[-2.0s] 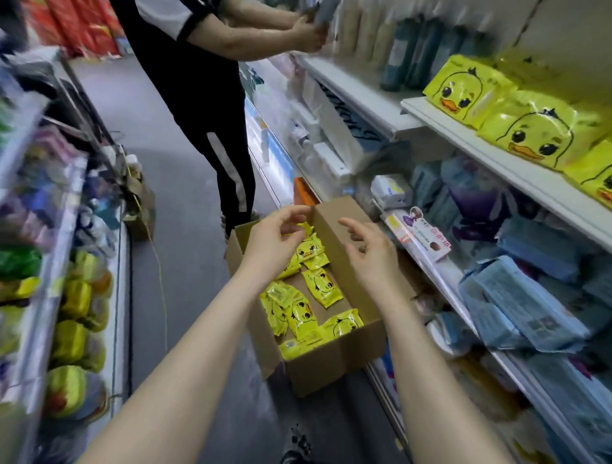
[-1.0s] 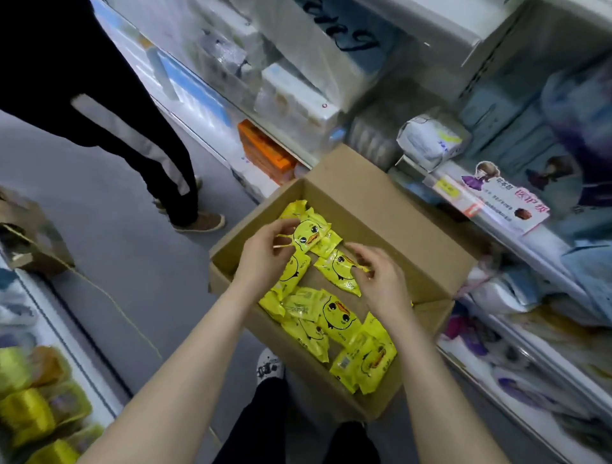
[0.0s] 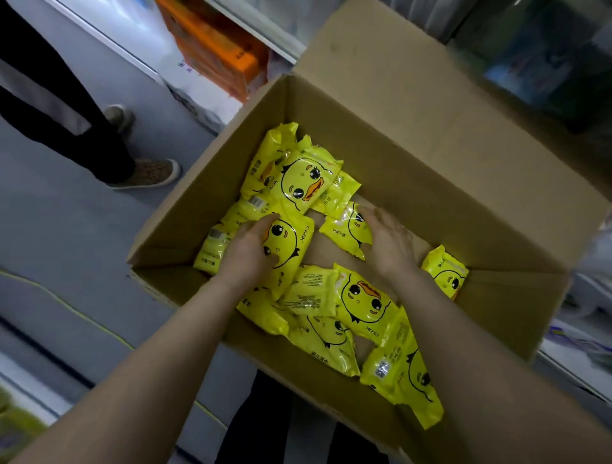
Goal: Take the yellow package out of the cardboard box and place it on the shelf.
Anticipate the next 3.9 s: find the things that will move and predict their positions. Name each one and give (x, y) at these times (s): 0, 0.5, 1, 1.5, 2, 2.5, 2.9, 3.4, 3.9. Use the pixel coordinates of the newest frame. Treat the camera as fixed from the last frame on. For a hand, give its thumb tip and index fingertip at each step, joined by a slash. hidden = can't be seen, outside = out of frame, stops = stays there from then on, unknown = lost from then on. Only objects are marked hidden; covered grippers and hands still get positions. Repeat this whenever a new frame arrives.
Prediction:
yellow duck wipes pack: (286, 246) (292, 250) (296, 253) (293, 262) (300, 282) (421, 306) outside hidden hidden
yellow duck wipes pack: (348, 230) (348, 250) (359, 256) (358, 294) (362, 301) (529, 351) outside hidden hidden
left hand: (275, 255)/(275, 210) (286, 257)/(287, 215) (285, 251)/(288, 216) (283, 261)/(292, 226) (292, 281)/(306, 245) (404, 323)/(429, 254) outside unknown
right hand: (370, 247)/(361, 206) (357, 234)/(373, 231) (373, 255)/(357, 226) (359, 297)/(374, 260) (378, 324)/(391, 305) (537, 382)/(598, 344) outside unknown

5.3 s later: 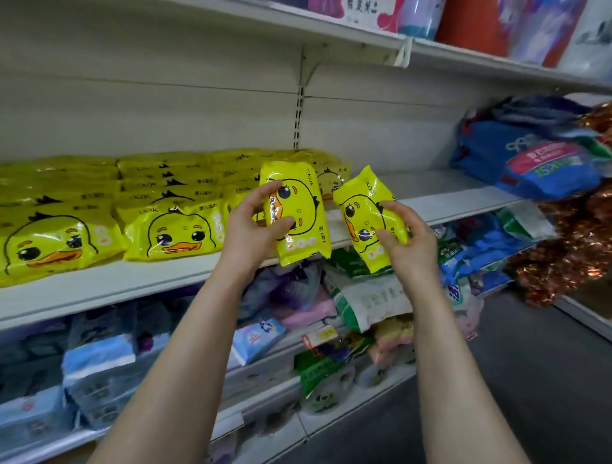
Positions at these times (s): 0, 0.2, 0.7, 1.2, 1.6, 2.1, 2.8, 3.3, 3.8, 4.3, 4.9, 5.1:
yellow duck wipes pack: (295, 210) (276, 202) (245, 209) (274, 203) (317, 190) (298, 204) (322, 198) (322, 198) hidden hidden hidden hidden
yellow duck wipes pack: (369, 218) (365, 201) (339, 195) (353, 181) (353, 181) (353, 181) (353, 181) hidden hidden hidden hidden hidden
left hand: (294, 221)/(284, 183) (291, 206)/(278, 171) (289, 211)/(272, 181) (326, 204)/(314, 172) (337, 212)/(328, 183) (321, 220)/(313, 197) (282, 235)/(274, 210) outside unknown
right hand: (379, 233)/(380, 204) (375, 209)/(370, 183) (349, 193)/(334, 181) (340, 179)/(332, 166) (368, 189)/(364, 153) (340, 212)/(331, 174) (309, 216)/(300, 187) (69, 379)/(22, 353) unknown

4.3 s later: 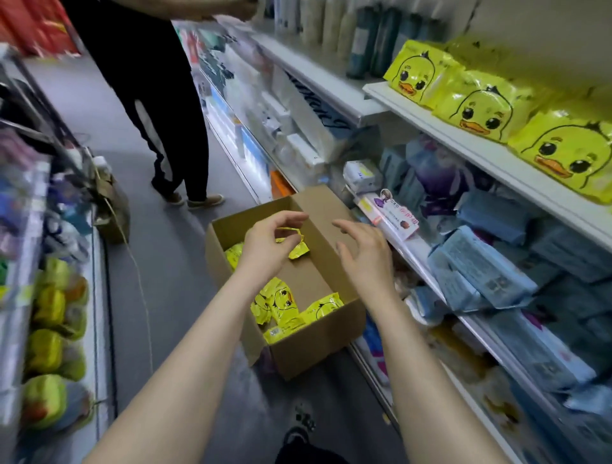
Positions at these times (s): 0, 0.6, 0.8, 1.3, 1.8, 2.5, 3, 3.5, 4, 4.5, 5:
yellow duck wipes pack: (272, 290) (272, 290) (272, 290) (272, 290) (272, 290) (268, 289) (282, 278) (270, 279) (280, 283) (280, 272) (299, 248)
yellow duck wipes pack: (284, 301) (284, 301) (284, 301) (284, 301) (284, 301) (286, 299) (306, 290) (295, 291) (290, 299) (302, 278) (326, 267)
left hand: (297, 238)/(308, 218) (276, 206)/(285, 190) (272, 206)/(282, 191) (266, 235)/(278, 225) (266, 270)/(279, 264) (268, 279)/(283, 275) (275, 269)/(288, 271) (264, 282)/(269, 265) (276, 286)/(280, 271) (276, 267)/(288, 256) (294, 247)/(309, 228)
right hand: (342, 246)/(334, 223) (306, 215)/(299, 198) (301, 217)/(296, 200) (288, 256)/(293, 236) (286, 296)/(298, 279) (284, 296)/(298, 290) (304, 302)/(316, 298) (296, 298)/(307, 276) (294, 297)/(306, 284) (304, 283)/(311, 273) (324, 279)/(333, 261)

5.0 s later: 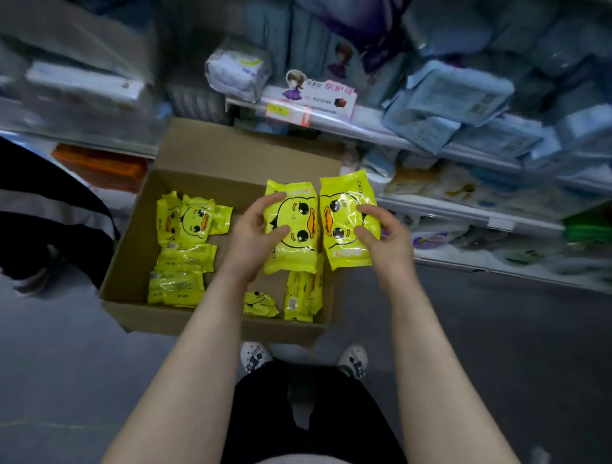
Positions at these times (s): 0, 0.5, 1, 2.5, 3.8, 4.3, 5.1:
yellow duck wipes pack: (293, 228) (526, 237) outside outside outside outside hidden
yellow duck wipes pack: (348, 220) (595, 239) outside outside outside outside outside
left hand: (290, 232)/(287, 196) (495, 235)/(519, 191) outside outside outside outside outside
right hand: (354, 231)/(356, 208) (582, 250)/outside outside outside outside outside outside

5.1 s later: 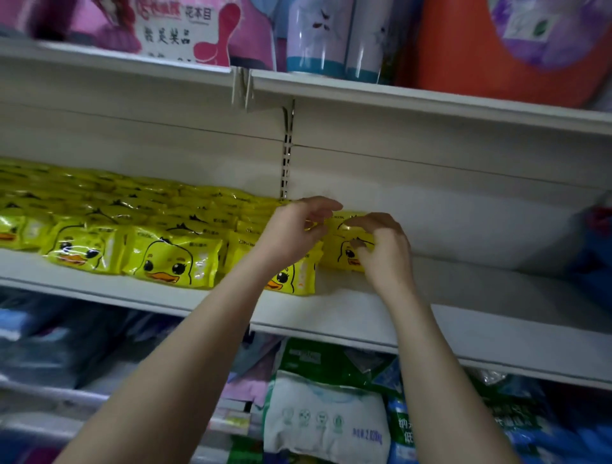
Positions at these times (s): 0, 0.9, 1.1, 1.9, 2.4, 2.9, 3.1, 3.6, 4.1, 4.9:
yellow duck wipes pack: (348, 244) (296, 279) hidden hidden hidden hidden hidden hidden hidden hidden
left hand: (321, 229)/(339, 207) (19, 341)/(23, 311) outside outside outside outside outside outside outside outside
right hand: (359, 246)/(346, 223) (67, 330)/(44, 310) outside outside outside outside outside outside outside outside

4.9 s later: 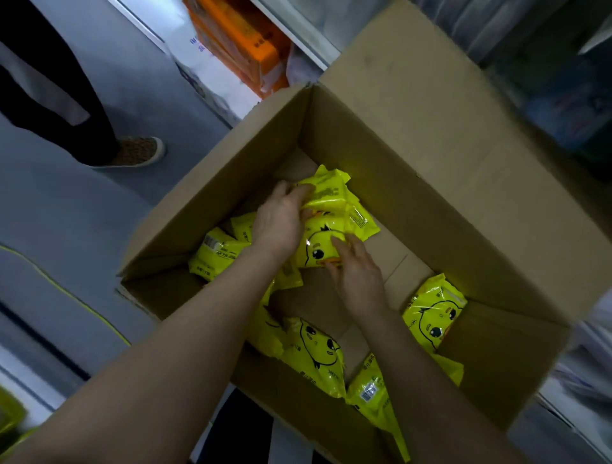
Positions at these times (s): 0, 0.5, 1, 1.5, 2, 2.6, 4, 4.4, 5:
yellow duck wipes pack: (320, 191) (347, 227) (351, 238) (342, 263) (438, 326) hidden hidden hidden hidden
yellow duck wipes pack: (321, 241) (329, 290) (330, 302) (385, 314) (503, 385) outside hidden hidden hidden
left hand: (309, 207)/(310, 180) (314, 245)/(327, 206) (321, 248)/(333, 207) (330, 258)/(328, 231) (413, 308)/(400, 269) outside unknown
right hand: (325, 265)/(333, 239) (333, 282)/(344, 249) (332, 306)/(351, 280) (399, 319)/(410, 283) (508, 372)/(524, 348) outside unknown

